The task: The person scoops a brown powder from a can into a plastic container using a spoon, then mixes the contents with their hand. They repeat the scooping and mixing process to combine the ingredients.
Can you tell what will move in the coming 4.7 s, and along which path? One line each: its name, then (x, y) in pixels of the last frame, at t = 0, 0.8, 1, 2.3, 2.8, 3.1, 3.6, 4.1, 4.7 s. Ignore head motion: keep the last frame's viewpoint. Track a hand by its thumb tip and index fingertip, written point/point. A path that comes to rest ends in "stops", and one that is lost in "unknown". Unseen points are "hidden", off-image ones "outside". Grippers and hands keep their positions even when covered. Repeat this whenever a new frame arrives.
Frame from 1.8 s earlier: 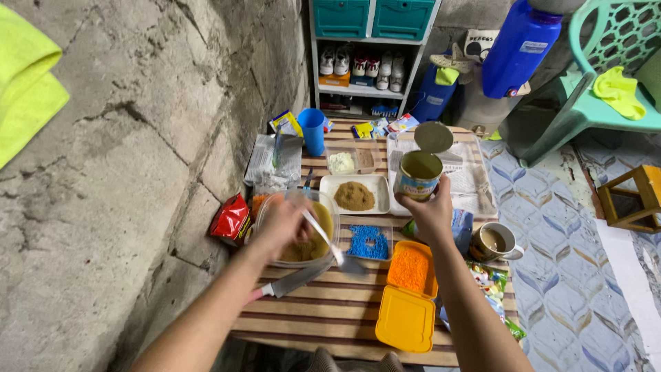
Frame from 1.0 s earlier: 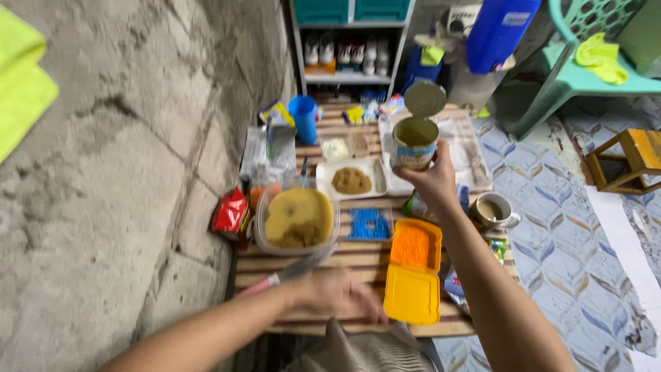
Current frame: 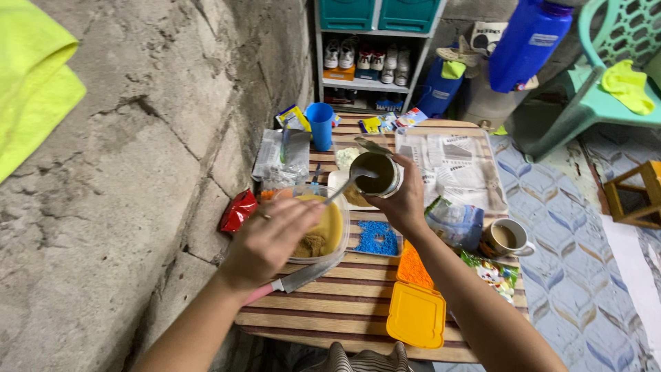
open tin can: (376, 175) (335, 151) (333, 153) (321, 174) (320, 172) (318, 172) (315, 171) (315, 169) (325, 171)
metal spoon: (343, 187) (304, 176) (296, 179) (274, 197) (274, 205) (275, 202) (275, 204) (274, 205) (276, 210)
left hand: (315, 218)/(320, 206) (289, 196)/(292, 182) (283, 198)/(283, 187) (259, 211)/(262, 203) (263, 217)/(266, 209) (263, 214)/(267, 204) (261, 216)/(264, 206) (263, 215)/(268, 205) (258, 224)/(263, 215)
right hand: (366, 195)/(394, 158) (348, 150)/(347, 132) (346, 155)/(340, 135) (331, 187)/(322, 153) (330, 182)/(319, 161) (331, 178)/(318, 161) (330, 174)/(313, 162) (331, 172)/(316, 159) (337, 181)/(328, 158)

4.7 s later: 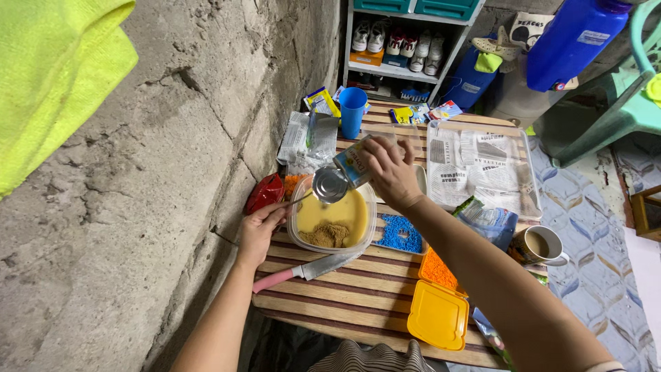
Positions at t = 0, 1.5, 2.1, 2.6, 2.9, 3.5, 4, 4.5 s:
open tin can: (357, 163) (360, 181) (359, 181) (374, 172) (370, 172) (361, 177) (376, 155) (389, 147)
metal spoon: (302, 198) (314, 192) (309, 202) (300, 204) (295, 205) (329, 187) (375, 163) (386, 162)
left hand: (282, 212)/(287, 203) (300, 201)/(304, 193) (287, 210)/(292, 206) (283, 234)/(287, 226) (267, 209)/(274, 209) (340, 172)/(338, 176) (378, 188)/(378, 175) (376, 190)/(384, 174)
right hand: (368, 175)/(363, 150) (369, 201)/(361, 163) (376, 197)/(369, 165) (372, 195)/(391, 159) (362, 195)/(383, 155) (355, 197)/(374, 159) (368, 168)/(377, 142) (374, 171)/(396, 125)

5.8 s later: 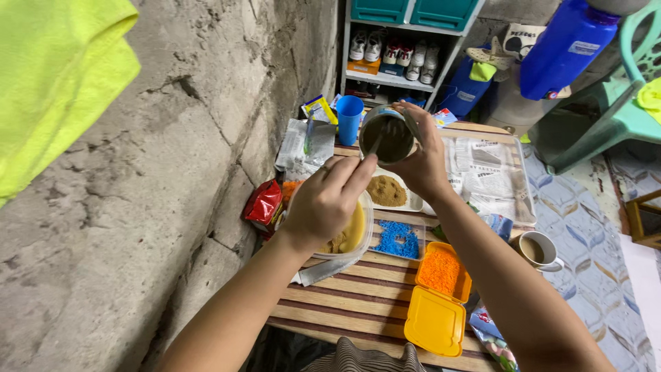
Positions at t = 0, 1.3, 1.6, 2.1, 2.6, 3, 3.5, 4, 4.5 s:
open tin can: (388, 134) (379, 134) (375, 121) (346, 126) (341, 143) (338, 153) (337, 155) (336, 154) (346, 154)
metal spoon: (375, 146) (368, 155) (356, 160) (314, 161) (306, 177) (310, 178) (308, 182) (308, 178) (293, 197)
left hand: (364, 171)/(371, 158) (349, 175)/(357, 163) (344, 175)/(347, 163) (299, 178)/(301, 167) (283, 198)/(286, 189) (286, 200)/(288, 190) (285, 205)/(286, 195) (282, 200)/(283, 191) (271, 212)/(273, 202)
right hand: (371, 157)/(400, 110) (377, 157)/(393, 110) (375, 133)/(391, 105) (359, 135)/(351, 122) (349, 152)/(336, 145) (349, 161)/(336, 154) (348, 162)/(335, 154) (352, 162)/(334, 154) (358, 160)/(344, 144)

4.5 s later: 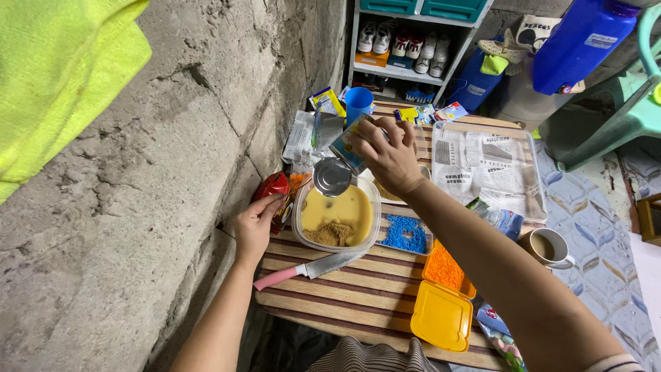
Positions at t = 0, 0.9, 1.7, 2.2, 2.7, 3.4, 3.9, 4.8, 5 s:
open tin can: (354, 145) (373, 153) (377, 163) (384, 157) (360, 153) (351, 145) stops
metal spoon: (299, 188) (314, 203) (308, 204) (311, 209) (310, 208) (308, 201) (313, 224) hidden hidden
left hand: (278, 203)/(280, 194) (293, 216)/(295, 208) (288, 206)/(288, 204) (290, 208)/(288, 208) (290, 210)/(288, 211) (289, 205)/(291, 207) (292, 232)/(293, 233) (310, 242)/(309, 251) (317, 241)/(317, 246)
right hand: (366, 152)/(352, 135) (373, 182)/(388, 144) (369, 186)/(385, 155) (373, 175)/(395, 153) (353, 168)/(371, 149) (372, 167)/(385, 152) (367, 220)/(374, 207) (383, 208)/(383, 207) (385, 209)/(385, 207)

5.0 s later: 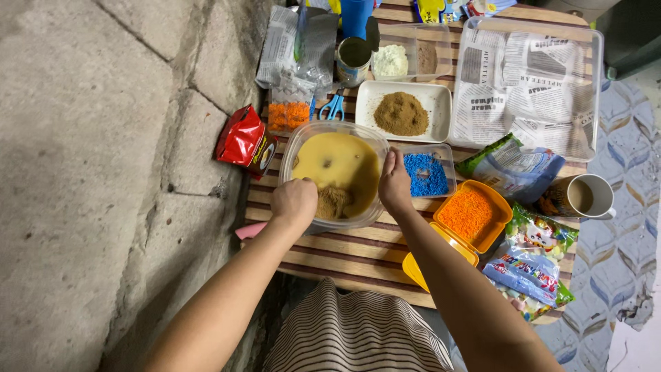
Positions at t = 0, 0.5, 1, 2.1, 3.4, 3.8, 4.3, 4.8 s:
metal spoon: hidden (319, 164) (336, 184) (343, 155) hidden hidden hidden (343, 181)
clear plastic mixing container: (335, 175) (341, 171) (344, 168) (349, 172) stops
left hand: (304, 190)/(303, 195) (301, 172)/(299, 167) (317, 204)/(320, 196) (326, 169)/(326, 164) (320, 189)/(321, 184) (326, 163)/(322, 166) (322, 153)/(320, 152) (321, 184)/(323, 185)
right hand: (391, 153)/(391, 148) (394, 151)/(392, 156) (396, 150)/(391, 159) (395, 150)/(384, 161) (391, 149)/(385, 164) (393, 151)/(385, 164) (392, 152)/(384, 165) (391, 154)/(391, 169)

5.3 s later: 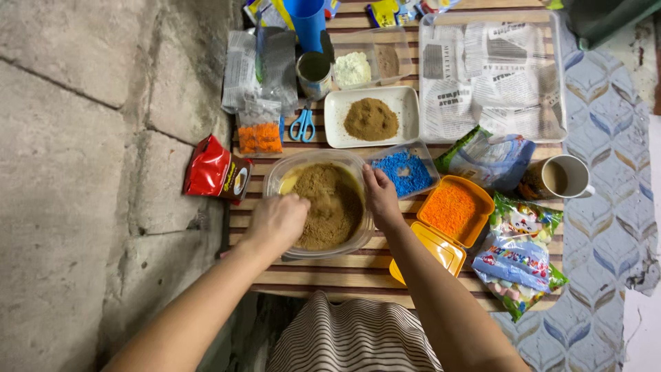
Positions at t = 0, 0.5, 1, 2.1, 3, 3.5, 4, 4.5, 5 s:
metal spoon: hidden hidden hidden hidden (324, 218) (324, 218) (326, 232) (333, 208) (332, 202)
left hand: (296, 207)/(293, 210) (328, 211)/(325, 213) (300, 222)/(300, 221) (287, 228)/(290, 224) (309, 212)/(300, 217) (319, 212)/(314, 208) (320, 228)/(316, 228) (321, 206)/(311, 211) (320, 202)/(314, 211)

